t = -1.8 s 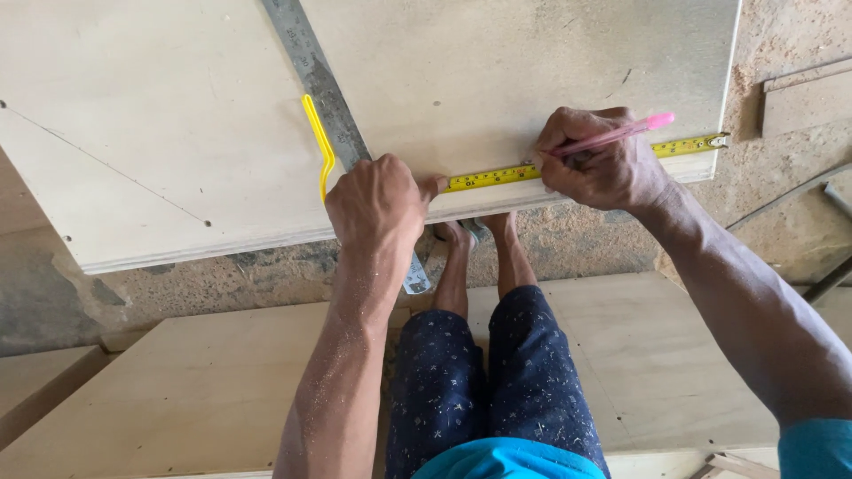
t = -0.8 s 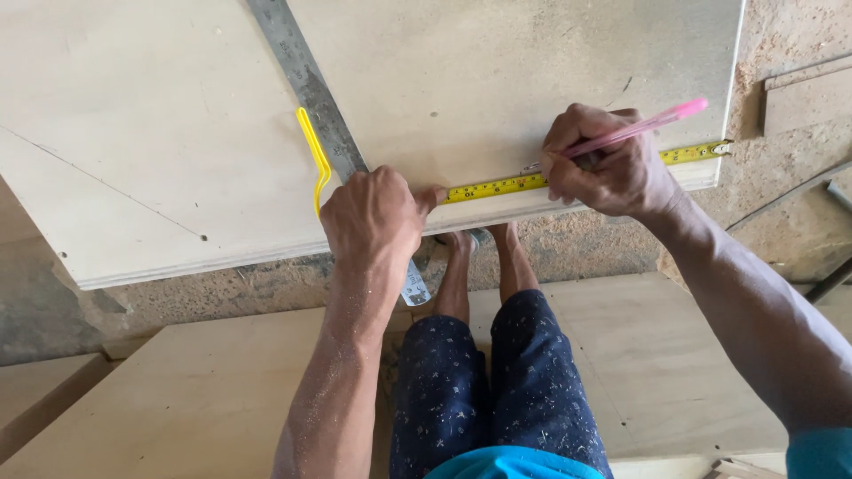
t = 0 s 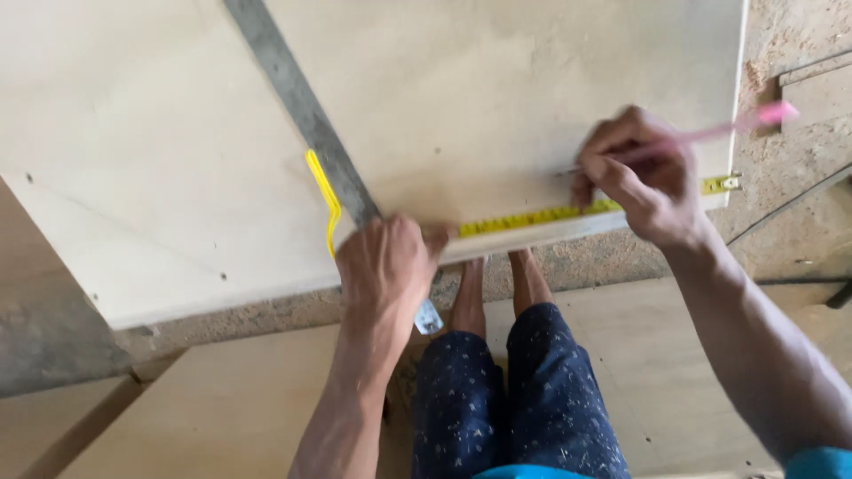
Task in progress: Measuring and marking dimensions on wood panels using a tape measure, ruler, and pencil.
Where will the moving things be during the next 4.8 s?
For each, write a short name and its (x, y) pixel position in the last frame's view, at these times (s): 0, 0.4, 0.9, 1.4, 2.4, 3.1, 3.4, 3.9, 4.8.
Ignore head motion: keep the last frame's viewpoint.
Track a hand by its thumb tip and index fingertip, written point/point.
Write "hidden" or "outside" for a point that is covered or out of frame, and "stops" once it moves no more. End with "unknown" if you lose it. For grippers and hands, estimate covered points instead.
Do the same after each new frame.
yellow tape measure: (519, 221) (521, 160) (544, 97) (543, 49) (549, 26) (566, 27) outside outside outside
pink pen: (686, 138) (844, 283) (610, 347) (617, 316) (627, 311) (648, 151) (663, 34) (652, 22) (638, 33)
left hand: (449, 233)/(413, 263) (465, 115)/(405, 89) outside outside outside outside outside outside outside
right hand: (604, 161)/(602, 164) (800, 227)/(777, 225) (586, 285)/(575, 289) (589, 260)/(573, 269) (604, 255)/(588, 269) (658, 265)/(634, 267) outside outside outside

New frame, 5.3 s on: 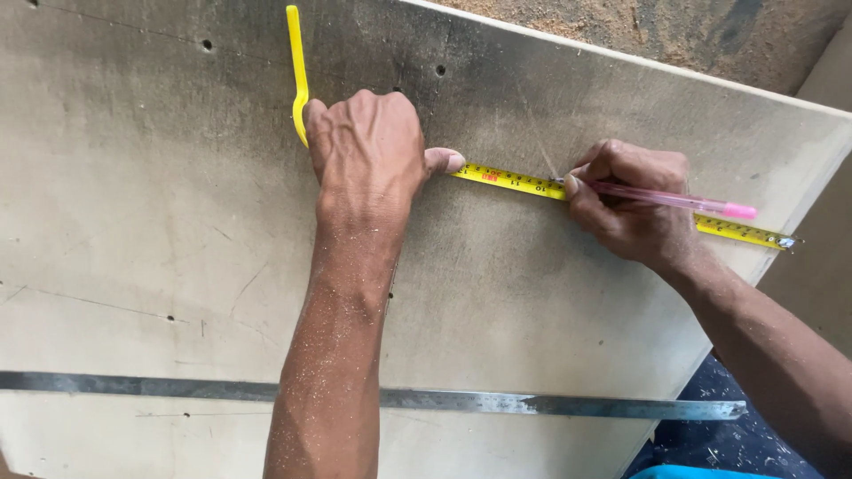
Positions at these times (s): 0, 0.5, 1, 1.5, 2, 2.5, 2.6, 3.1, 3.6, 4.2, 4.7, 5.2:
yellow tape measure: (527, 184) (528, 183) (531, 189) (546, 187) outside (421, 468) (417, 465) (421, 454) (427, 418) (429, 407) (431, 399) (430, 399)
pink pen: (658, 197) (660, 196) (680, 202) (718, 200) (638, 403) outside outside outside (590, 456) (593, 431) stops
left hand: (459, 168)/(394, 162) (462, 165)/(393, 157) (463, 173)/(392, 170) (474, 152)/(414, 128) outside (355, 467)/(308, 470) (349, 464)/(299, 467) (342, 441)/(280, 463) (349, 420)/(295, 441) (346, 418)/(291, 441) (348, 406)/(294, 425) (346, 401)/(291, 429)
right hand: (569, 177)/(593, 187) (570, 177)/(590, 186) (585, 182)/(606, 192) (629, 167)/(649, 176) outside outside/(567, 468) (558, 478)/(558, 470) (567, 470)/(570, 471) (575, 416)/(581, 429) (581, 397)/(586, 406) stops

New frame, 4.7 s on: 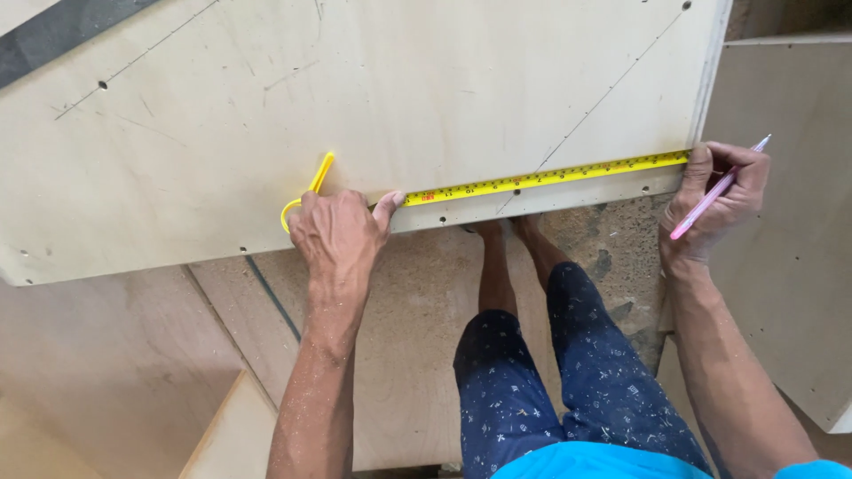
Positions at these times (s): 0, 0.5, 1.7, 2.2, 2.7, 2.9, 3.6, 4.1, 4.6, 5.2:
yellow tape measure: (493, 186) (492, 183) (449, 183) (449, 178) (455, 180) (460, 181) (457, 321) (601, 370) outside outside
pink pen: (718, 190) (722, 192) (560, 168) (557, 168) (559, 174) (580, 151) outside outside (812, 381) outside
left hand: (403, 202)/(357, 226) (401, 199)/(354, 229) (398, 180)/(349, 209) (399, 178)/(351, 207) (401, 181)/(352, 212) (402, 179)/(353, 209) (428, 343)/(403, 325) (565, 274)/(550, 271) (810, 207)/(803, 189) (601, 236)/(595, 223)
right hand: (701, 156)/(706, 169) (701, 155)/(706, 166) (494, 165)/(509, 164) (491, 165)/(507, 164) (493, 164)/(510, 166) (507, 157)/(522, 160) outside outside (822, 370)/(809, 371) outside

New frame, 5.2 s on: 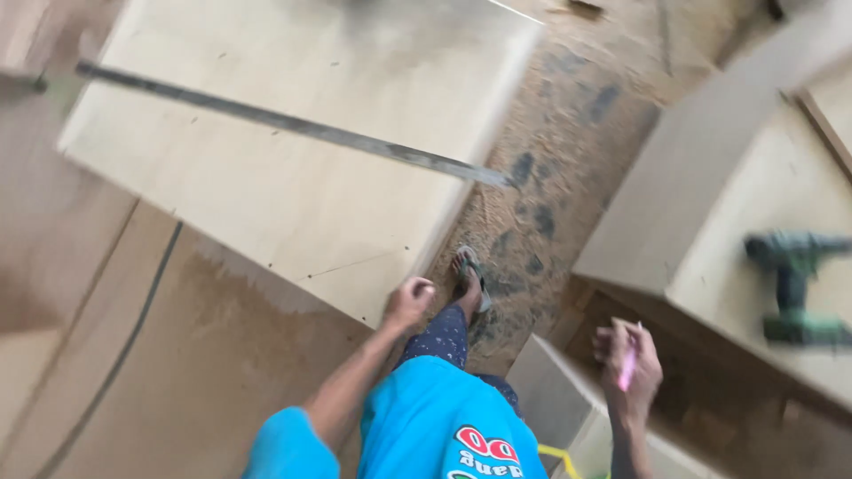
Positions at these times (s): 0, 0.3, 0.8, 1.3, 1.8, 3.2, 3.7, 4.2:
pink pen: (630, 359) (527, 150) (522, 228) (543, 243) (502, 235) (495, 223) stops
long steel ruler: (300, 126) (322, 120) (355, 124) (335, 142) (327, 149) (342, 143) (347, 143) (355, 147)
left hand: (433, 287)/(431, 284) (423, 277)/(424, 278) (415, 249)/(411, 245) (360, 148)/(332, 131) (330, 142)/(305, 124) unknown
right hand: (618, 325)/(614, 319) (507, 175)/(521, 143) (505, 225)/(499, 212) (533, 244)/(514, 222) (489, 235)/(481, 210) (479, 222)/(477, 202) stops

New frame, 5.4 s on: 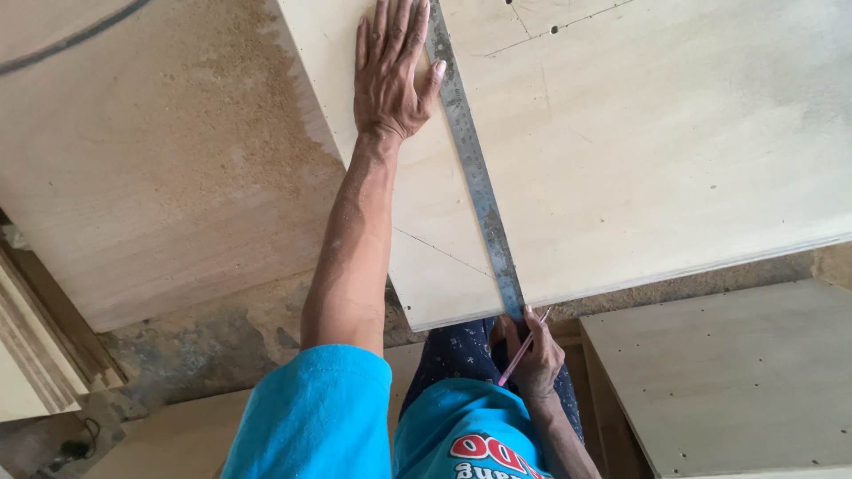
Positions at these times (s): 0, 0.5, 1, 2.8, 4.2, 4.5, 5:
pink pen: (522, 350) (524, 346) (525, 347) (595, 359) (596, 419) (588, 365) (673, 304)
long steel ruler: (454, 96) (460, 119) (470, 137) hidden hidden (473, 112) (613, 54)
right hand: (506, 321)/(526, 309) (508, 317)/(529, 306) (512, 320)/(531, 308) (590, 310)/(570, 290) (571, 398)/(576, 392) (577, 350)/(574, 341) (645, 299)/(665, 287)

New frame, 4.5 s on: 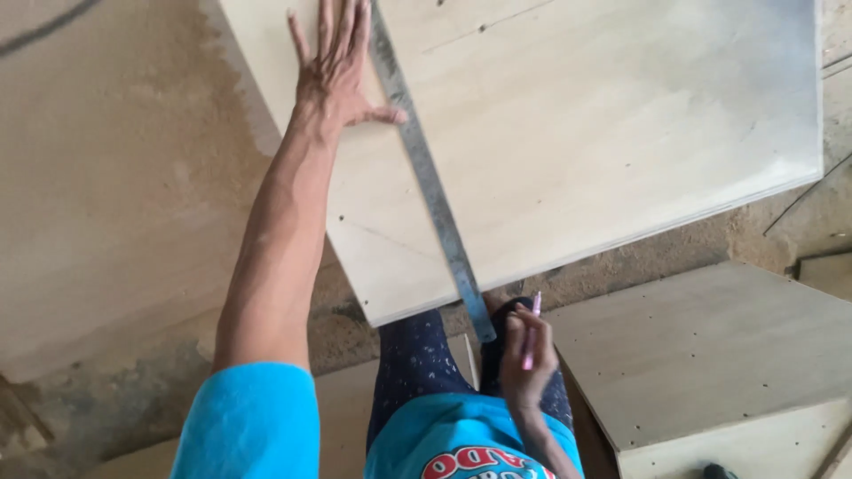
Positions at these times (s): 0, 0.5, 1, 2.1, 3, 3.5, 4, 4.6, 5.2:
pink pen: (531, 333) (595, 269) (643, 248) (634, 245) (636, 236) stops
long steel ruler: (406, 117) (515, 59) (550, 12) (544, 12) (535, 40) (535, 40) (534, 38) (554, 16) (556, 27)
left hand: (403, 125)/outside (499, 74)/outside (535, 35)/outside (543, 18)/outside unknown
right hand: (520, 320)/(518, 313) (572, 268)/(585, 254) (608, 248)/(630, 231) (600, 244)/(625, 225) (604, 233)/(627, 215) stops

